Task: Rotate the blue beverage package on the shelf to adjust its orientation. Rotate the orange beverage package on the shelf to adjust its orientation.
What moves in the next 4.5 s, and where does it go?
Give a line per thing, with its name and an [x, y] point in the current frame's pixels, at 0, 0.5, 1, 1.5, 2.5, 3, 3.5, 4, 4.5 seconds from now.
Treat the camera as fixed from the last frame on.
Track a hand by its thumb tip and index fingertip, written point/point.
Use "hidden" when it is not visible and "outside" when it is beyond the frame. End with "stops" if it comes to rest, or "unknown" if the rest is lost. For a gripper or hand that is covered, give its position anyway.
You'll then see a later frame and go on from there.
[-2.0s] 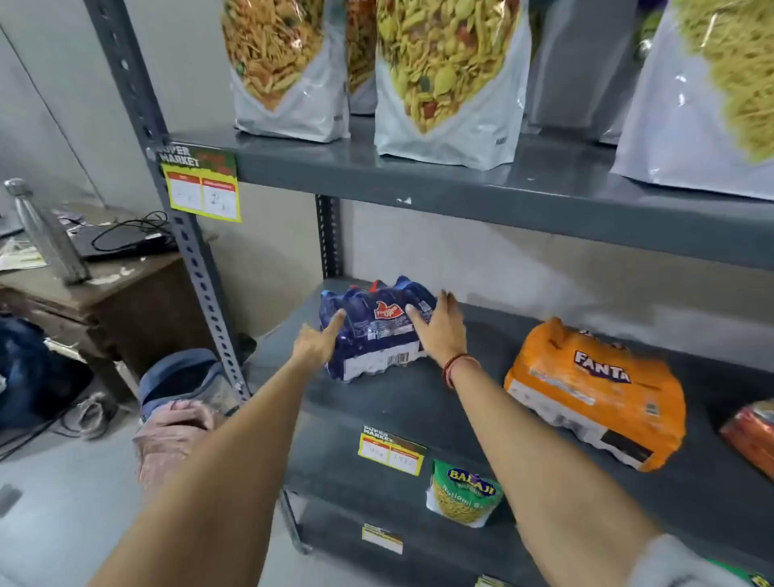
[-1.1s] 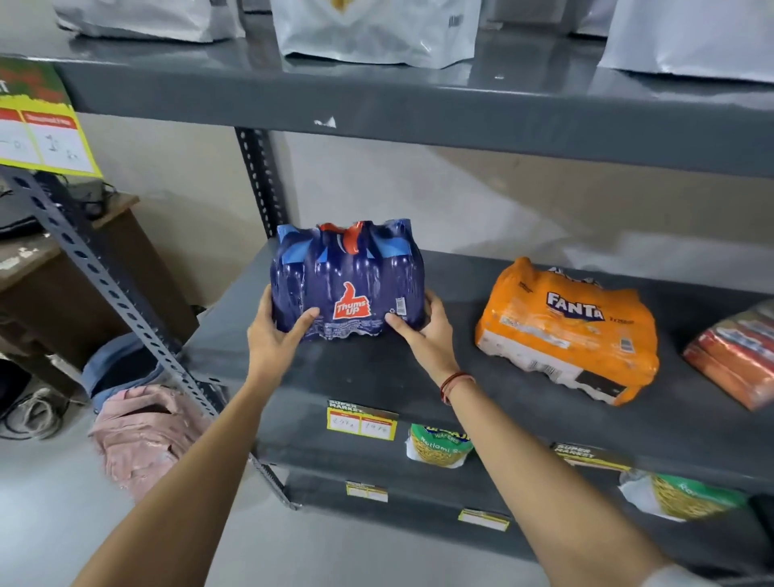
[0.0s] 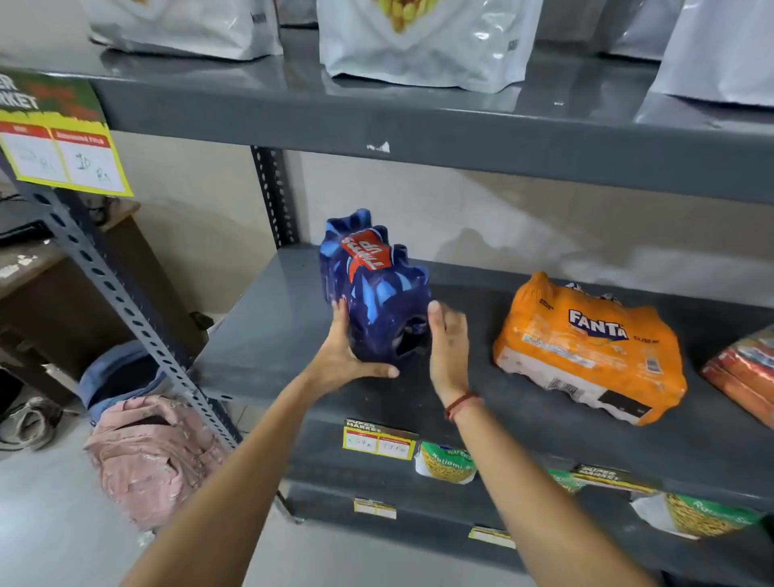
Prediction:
blue Thums Up bottle pack: [374, 286] [355, 295] [354, 287] [342, 308] [315, 331] [307, 332] stops
left hand: [398, 374]/[348, 295] [265, 325]/[265, 316] [308, 312]/[296, 301] [291, 334]/[279, 313] [261, 365]/[253, 336] [355, 433]/[347, 414] [572, 315]/[535, 284] [556, 369]/[519, 332] [540, 404]/[495, 356]
right hand: [428, 304]/[417, 307] [350, 328]/[347, 313] [391, 318]/[413, 298] [381, 359]/[409, 340] [357, 390]/[388, 367] [445, 377]/[466, 352] [657, 352]/[690, 357] [658, 396]/[657, 372] [651, 406]/[674, 376]

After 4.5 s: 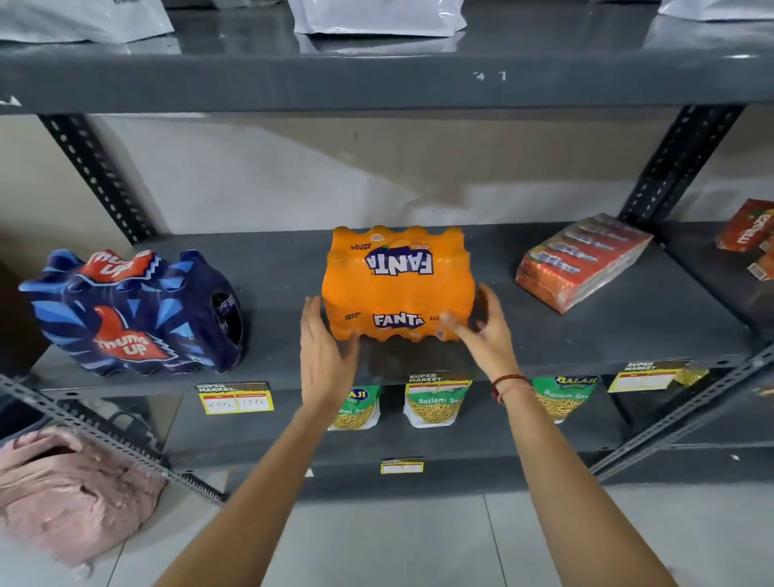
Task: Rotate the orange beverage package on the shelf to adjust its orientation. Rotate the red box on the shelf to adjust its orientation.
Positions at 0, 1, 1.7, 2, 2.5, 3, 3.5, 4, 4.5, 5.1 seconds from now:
orange Fanta bottle pack: [398, 283] [374, 282] [350, 272] [370, 275] [394, 293] [395, 299] [383, 303] stops
red Maaza carton pack: [583, 261] [583, 261] [583, 261] [583, 261] [583, 261] [583, 261] [583, 261] [565, 264] [562, 264] [602, 283]
left hand: [359, 330]/[317, 298] [357, 353]/[347, 308] [326, 302]/[286, 281] [340, 309]/[308, 285] [356, 327]/[330, 303] [357, 335]/[330, 310] [412, 367]/[393, 350] [566, 272]/[520, 273] [588, 248]/[532, 253] [576, 298]/[547, 259]
right hand: [442, 311]/[473, 286] [376, 313]/[402, 327] [395, 257]/[406, 256] [416, 277]/[431, 272] [439, 306]/[462, 296] [441, 315]/[461, 304] [518, 294]/[522, 290] [616, 242]/[627, 240] [613, 238]/[636, 243] [648, 308]/[686, 308]

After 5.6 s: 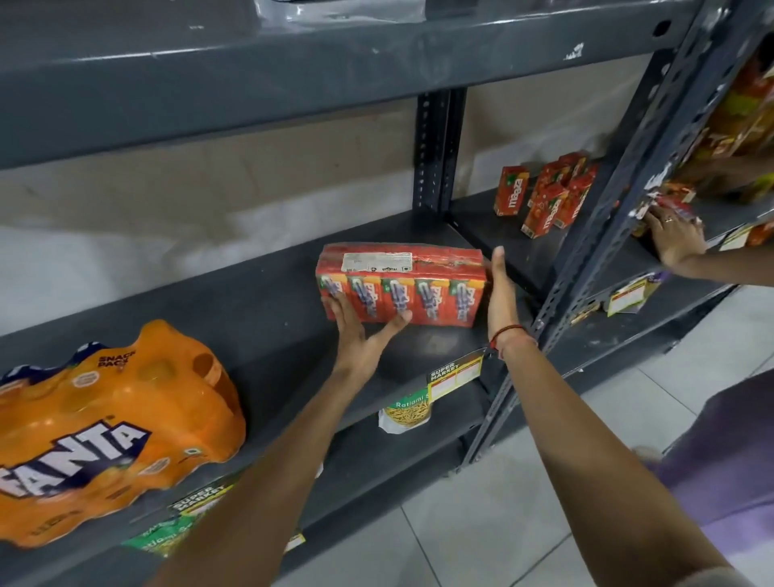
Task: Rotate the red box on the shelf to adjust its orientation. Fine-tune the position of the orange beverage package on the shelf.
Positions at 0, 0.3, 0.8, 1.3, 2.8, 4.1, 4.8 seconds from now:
red Maaza carton pack: [402, 284] [408, 289] [353, 300] [353, 286] [428, 309] [449, 293] [449, 293]
left hand: [411, 316]/[342, 280] [393, 266]/[383, 259] [289, 359]/[285, 357] [330, 337]/[299, 323] [378, 372]/[368, 365] [179, 497]/[175, 479] [29, 524]/outside
right hand: [488, 249]/[460, 268] [485, 308]/[462, 331] [376, 349]/[359, 345] [410, 253]/[429, 249] [485, 294]/[506, 287] [318, 418]/[335, 392] [184, 441]/[218, 396]

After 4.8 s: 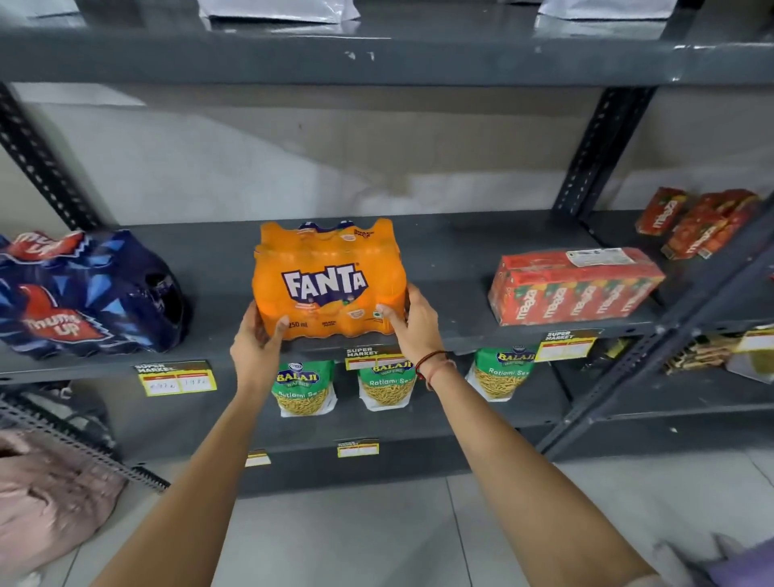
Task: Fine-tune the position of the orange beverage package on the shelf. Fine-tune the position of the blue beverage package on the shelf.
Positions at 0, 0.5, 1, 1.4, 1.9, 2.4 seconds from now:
blue Thums Up bottle pack: [82, 294] [82, 294] [82, 294] [82, 294] [86, 291] [142, 288]
orange Fanta bottle pack: [329, 278] [365, 279] [367, 277] [374, 276] stops
left hand: [288, 315]/[269, 299] [320, 317]/[303, 304] [322, 318]/[299, 302] [160, 334]/[156, 328] [2, 325]/outside [58, 332]/[51, 318]
right hand: [378, 301]/[397, 286] [414, 306]/[432, 285] [414, 305]/[433, 285] [304, 304]/[323, 291] [126, 323]/[159, 298] [183, 316]/[208, 295]

